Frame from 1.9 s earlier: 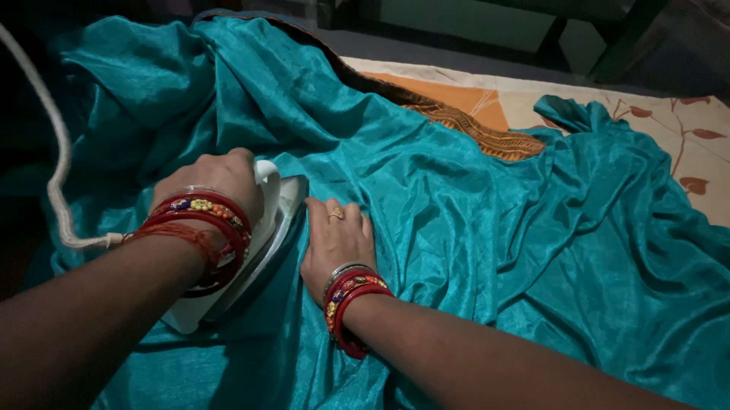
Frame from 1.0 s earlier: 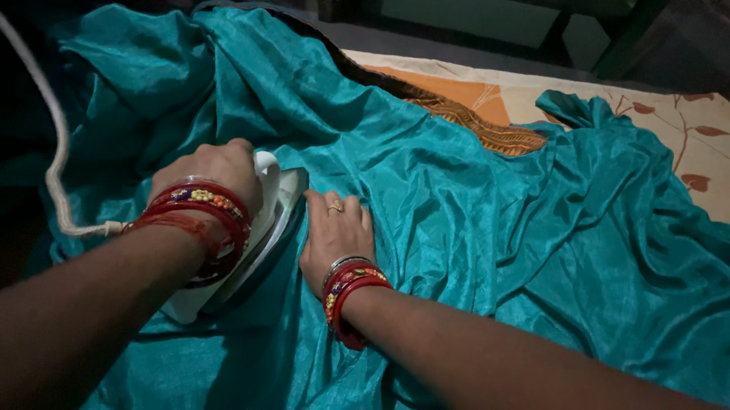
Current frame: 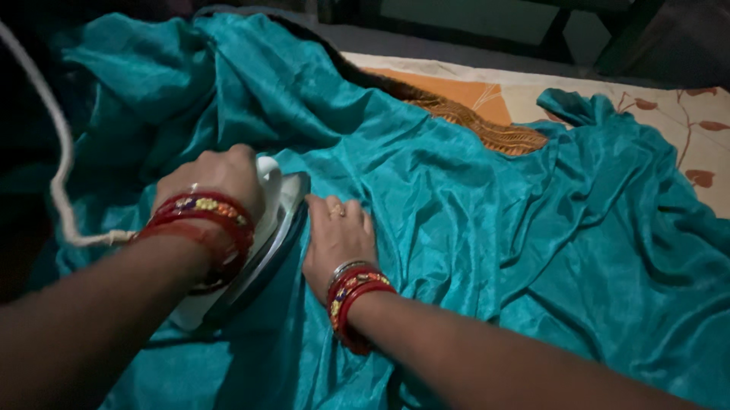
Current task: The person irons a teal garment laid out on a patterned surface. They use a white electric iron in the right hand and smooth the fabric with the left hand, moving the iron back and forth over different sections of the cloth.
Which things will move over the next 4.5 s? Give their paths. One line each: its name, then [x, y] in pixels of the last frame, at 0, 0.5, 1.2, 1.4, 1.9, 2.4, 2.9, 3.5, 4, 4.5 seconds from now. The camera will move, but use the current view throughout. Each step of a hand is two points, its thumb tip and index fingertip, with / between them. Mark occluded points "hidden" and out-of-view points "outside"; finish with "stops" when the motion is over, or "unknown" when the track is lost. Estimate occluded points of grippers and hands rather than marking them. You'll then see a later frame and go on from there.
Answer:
white electric iron: [245, 249] [242, 256] [199, 252] [195, 247] [190, 231] [202, 289] [233, 240] [249, 206] [248, 270] [221, 251]
teal satin garment: [408, 229] [408, 229] [408, 229] [408, 229] [354, 245] [362, 251] [376, 231] [386, 234] [389, 227] [383, 236]
left hand: [248, 196]/[237, 173] [242, 203]/[236, 173] [208, 208]/[205, 173] [218, 204]/[211, 177] [193, 189]/[199, 161] [222, 250]/[217, 219] [248, 214]/[259, 175] [273, 177]/[280, 135] [262, 253]/[275, 214] [237, 221]/[252, 176]
right hand: [316, 235]/[312, 193] [319, 247]/[310, 206] [308, 261]/[298, 229] [306, 251]/[300, 209] [332, 250]/[317, 212] [365, 258]/[362, 206] [362, 245]/[361, 226] [367, 253]/[371, 228] [379, 239]/[382, 217] [342, 240]/[354, 217]

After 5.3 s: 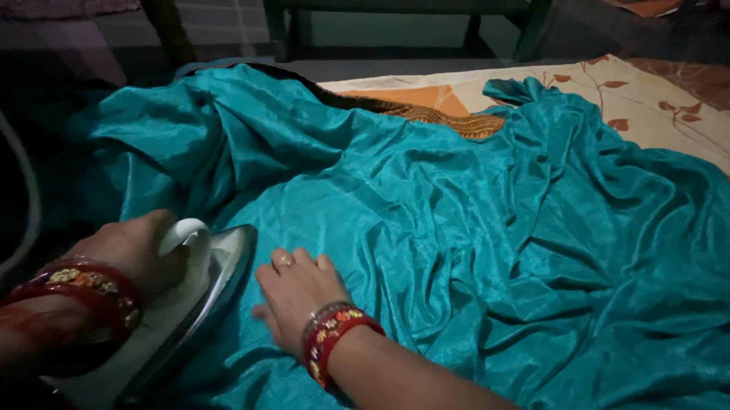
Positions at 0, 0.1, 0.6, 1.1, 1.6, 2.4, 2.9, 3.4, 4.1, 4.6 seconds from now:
white electric iron: [171, 314] [169, 315] [176, 310] [162, 307] [125, 311] [163, 304] [187, 279] [188, 324] [177, 257] [168, 366]
teal satin garment: [397, 233] [397, 233] [391, 239] [388, 240] [388, 240] [388, 246] [390, 242] [387, 245] [392, 253] [392, 253]
left hand: [182, 268]/[169, 242] [187, 266]/[173, 242] [199, 252]/[180, 236] [182, 258]/[168, 234] [160, 257]/[145, 234] [192, 245]/[171, 226] [209, 237]/[200, 208] [213, 280]/[204, 253] [195, 222]/[193, 180] [199, 303]/[176, 276]
right hand: [263, 314]/[269, 288] [275, 306]/[261, 288] [269, 302]/[261, 287] [247, 302]/[253, 293] [222, 356]/[224, 312] [271, 276]/[273, 252] [299, 250]/[308, 225] [313, 220]/[318, 214] [249, 319]/[254, 291] [263, 314]/[271, 273]

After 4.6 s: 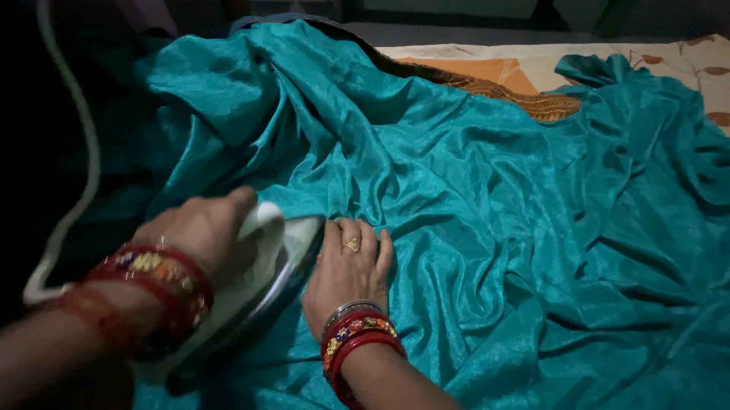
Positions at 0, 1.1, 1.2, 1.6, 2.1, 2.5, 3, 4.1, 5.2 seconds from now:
white electric iron: [237, 290] [229, 247] [232, 217] [237, 233] [240, 271] [237, 237] [235, 240] [238, 275] [237, 294]
teal satin garment: [454, 216] [454, 216] [454, 216] [454, 216] [454, 216] [454, 216] [462, 231] [456, 242] [452, 255]
left hand: [266, 238]/[247, 211] [256, 209]/[245, 168] [254, 181]/[249, 146] [258, 190]/[245, 154] [252, 220]/[239, 193] [242, 198]/[243, 168] [248, 196]/[242, 166] [278, 229]/[263, 207] [285, 250]/[272, 223]
right hand: [322, 259]/[331, 221] [318, 259]/[327, 218] [316, 257]/[325, 217] [316, 255]/[317, 217] [309, 258]/[310, 222] [251, 349]/[237, 307] outside/[198, 382] outside outside

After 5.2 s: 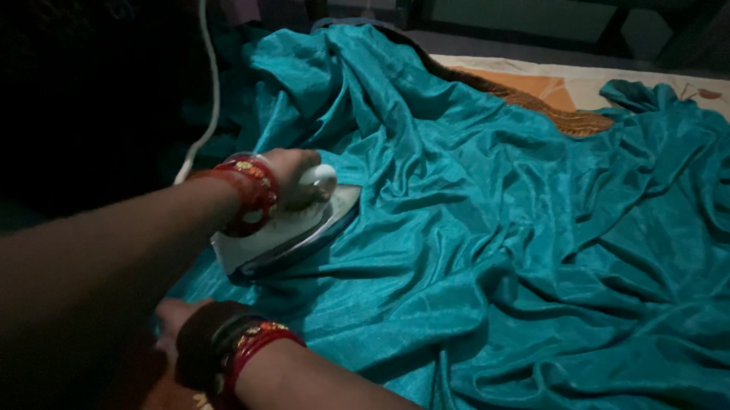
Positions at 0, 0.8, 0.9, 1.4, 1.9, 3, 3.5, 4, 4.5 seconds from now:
white electric iron: [287, 225] [282, 222] [281, 221] [272, 236] [274, 267] [300, 214] [288, 202] [304, 227] [308, 191]
teal satin garment: [459, 221] [458, 223] [457, 220] [457, 220] [461, 215] [476, 198] [468, 201] [475, 193] [476, 193]
left hand: [328, 197]/[321, 179] [319, 196]/[313, 177] [322, 194]/[316, 177] [313, 205]/[307, 184] [301, 254]/[310, 226] [323, 183]/[317, 158] [323, 170]/[312, 153] [324, 192]/[313, 181] [326, 157]/[316, 142]
right hand: [155, 362]/[169, 337] [236, 359]/[229, 314] [251, 386]/[217, 342] [310, 220]/[316, 230] [357, 217]/[358, 201] [387, 186]/[400, 177] [372, 193]/[381, 187] [380, 200]/[386, 182] [385, 197]/[387, 182]

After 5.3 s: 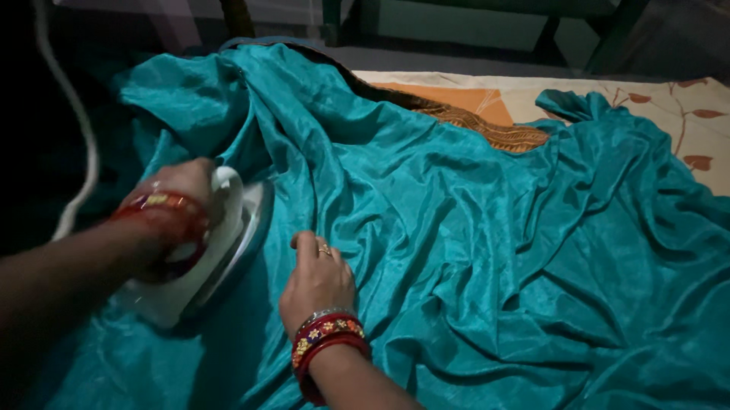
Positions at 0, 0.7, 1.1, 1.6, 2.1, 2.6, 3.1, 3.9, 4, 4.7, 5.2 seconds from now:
white electric iron: [205, 248] [144, 278] [197, 327] [204, 269] [246, 332] [244, 246] [277, 231] [303, 224] [301, 227] [291, 178] [301, 257]
teal satin garment: [417, 239] [417, 239] [417, 239] [417, 239] [424, 238] [425, 218] [420, 204] [414, 203] [414, 205] [419, 206] [429, 215]
left hand: [214, 208]/[204, 172] [148, 219]/[127, 211] [240, 297]/[268, 252] [309, 288]/[330, 253] [230, 314]/[240, 275] [271, 208]/[258, 194] [290, 199]/[275, 187] [324, 192]/[307, 180] [325, 193]/[309, 181] [318, 144]/[310, 127] [328, 235]/[326, 205]
right hand: [300, 266]/[296, 241] [249, 289]/[255, 258] [287, 272]/[284, 231] [287, 263]/[302, 228] [337, 265]/[343, 231] [370, 219]/[400, 200] [388, 170]/[395, 162] [406, 141]/[414, 138] [414, 141]/[423, 140] [398, 198]/[411, 186] [427, 222]/[426, 200]

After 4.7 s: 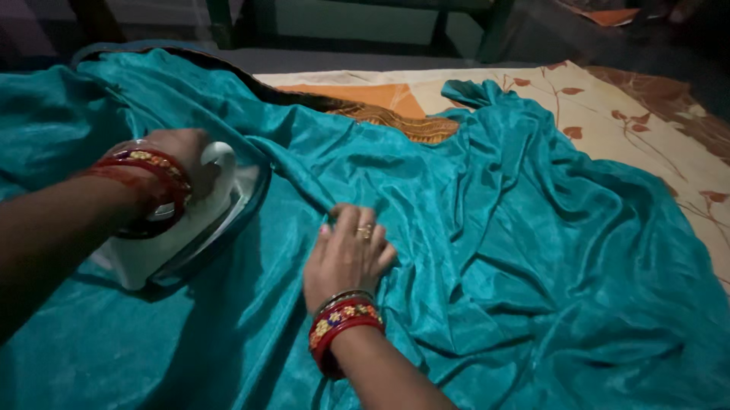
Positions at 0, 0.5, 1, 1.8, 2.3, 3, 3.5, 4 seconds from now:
white electric iron: [192, 222] [218, 324] [251, 264] [208, 257] [166, 327] [138, 281] [152, 350] [118, 271]
teal satin garment: [348, 231] [361, 236] [355, 237] [354, 237] [350, 239] [342, 242] [347, 239] [344, 247]
left hand: [218, 178]/[206, 157] [247, 291]/[240, 251] [294, 227]/[284, 190] [227, 218]/[225, 170] [170, 296]/[177, 254] [151, 235]/[142, 203] [151, 318]/[145, 293] [140, 212]/[131, 176]
right hand: [324, 227]/[335, 210] [360, 244]/[355, 221] [371, 227]/[380, 211] [316, 232]/[327, 204] [283, 265]/[287, 226] [264, 260]/[275, 227] [282, 230]/[282, 221] [285, 223]/[287, 215]

